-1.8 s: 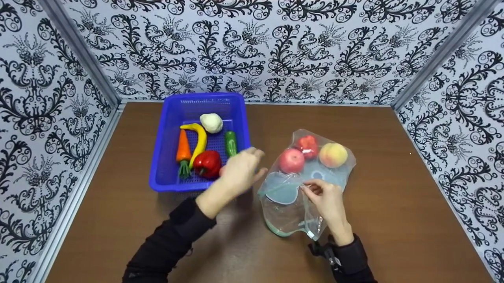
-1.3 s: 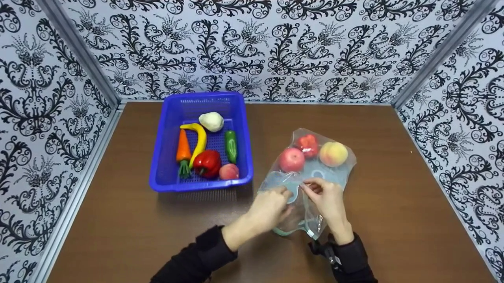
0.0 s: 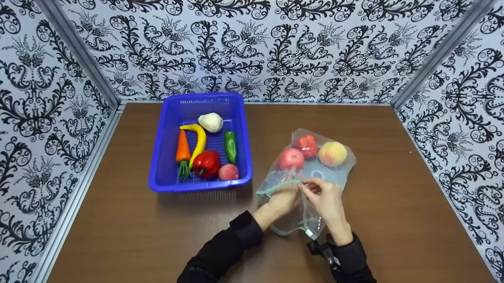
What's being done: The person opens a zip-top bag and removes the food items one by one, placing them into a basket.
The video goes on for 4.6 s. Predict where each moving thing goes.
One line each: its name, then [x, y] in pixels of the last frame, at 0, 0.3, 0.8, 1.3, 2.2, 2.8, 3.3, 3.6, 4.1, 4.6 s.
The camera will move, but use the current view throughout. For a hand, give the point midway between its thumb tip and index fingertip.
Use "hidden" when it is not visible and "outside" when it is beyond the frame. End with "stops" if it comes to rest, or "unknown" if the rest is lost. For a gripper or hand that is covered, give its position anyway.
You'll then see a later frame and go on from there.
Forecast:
pinkish-red apple: [291, 160] [291, 160] [292, 157] [291, 157] [290, 178] [287, 202] [282, 211] [267, 201] [238, 156] [222, 138]
left hand: [299, 188] [297, 175] [301, 163] [298, 167] [293, 180] [289, 207] [284, 217] [270, 205] [242, 159] [226, 140]

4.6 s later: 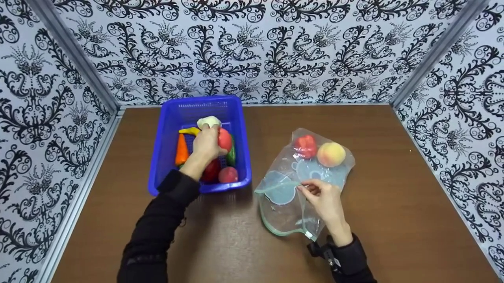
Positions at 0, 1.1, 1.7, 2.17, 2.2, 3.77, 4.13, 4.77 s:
left hand: [224, 142] [216, 141] [232, 139] [262, 168] [264, 172] unknown
right hand: [302, 189] [301, 189] [302, 188] [302, 189] [302, 189] [292, 202] [290, 205] [280, 210]

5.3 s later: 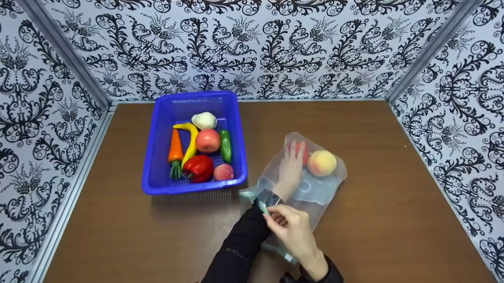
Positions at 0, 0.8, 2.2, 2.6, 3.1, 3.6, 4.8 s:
clear zip-top bag with green seal: [295, 193] [288, 202] stops
small orange-red bell pepper: [298, 153] [293, 159] [263, 211] [249, 240] [221, 220] [190, 158] [184, 139]
left hand: [302, 157] [302, 164] [272, 225] [257, 243] [230, 218] [198, 159] [191, 145]
right hand: [266, 217] [255, 226] stops

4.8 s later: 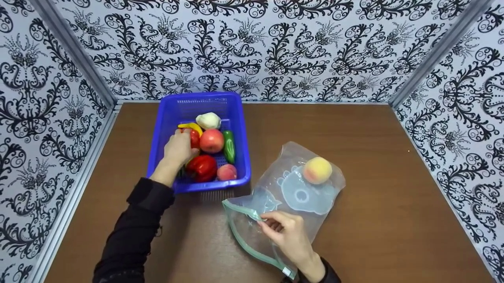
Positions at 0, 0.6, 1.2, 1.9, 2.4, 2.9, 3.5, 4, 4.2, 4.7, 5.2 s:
small orange-red bell pepper: [189, 138] [182, 122] stops
yellow peach: [317, 171] [317, 171] [317, 171] [317, 171] [317, 171] [317, 171] [317, 171] [319, 170] [319, 170] [320, 170] [310, 180]
left hand: [195, 144] [224, 165] [254, 234] [271, 238] [296, 203] [305, 186] [315, 177] [317, 173] [318, 173] [319, 173] [310, 184]

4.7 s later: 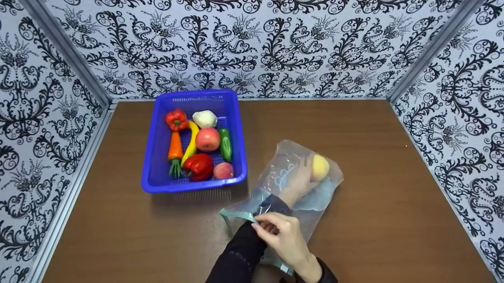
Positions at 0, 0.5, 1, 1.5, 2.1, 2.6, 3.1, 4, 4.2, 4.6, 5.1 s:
clear zip-top bag with green seal: [286, 204] [286, 203] [286, 203] [286, 203] [288, 199] [289, 198] stops
yellow peach: [317, 167] [307, 177] [294, 194] [277, 215] [254, 244] [232, 218] [200, 152] [184, 146] stops
left hand: [317, 170] [308, 181] unknown
right hand: [256, 226] [257, 224] [258, 223] [259, 222] [261, 219] [264, 218] stops

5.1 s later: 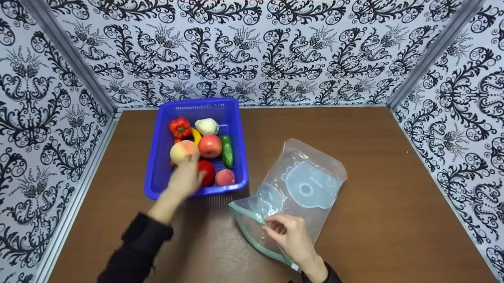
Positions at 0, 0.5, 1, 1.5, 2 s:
clear zip-top bag with green seal: [292, 202] [293, 200] [294, 194] [299, 178] [304, 163]
left hand: [203, 165] [222, 190] [221, 190] [217, 195] [215, 196]
right hand: [265, 228] [266, 227] [271, 230] [291, 227] [310, 209]

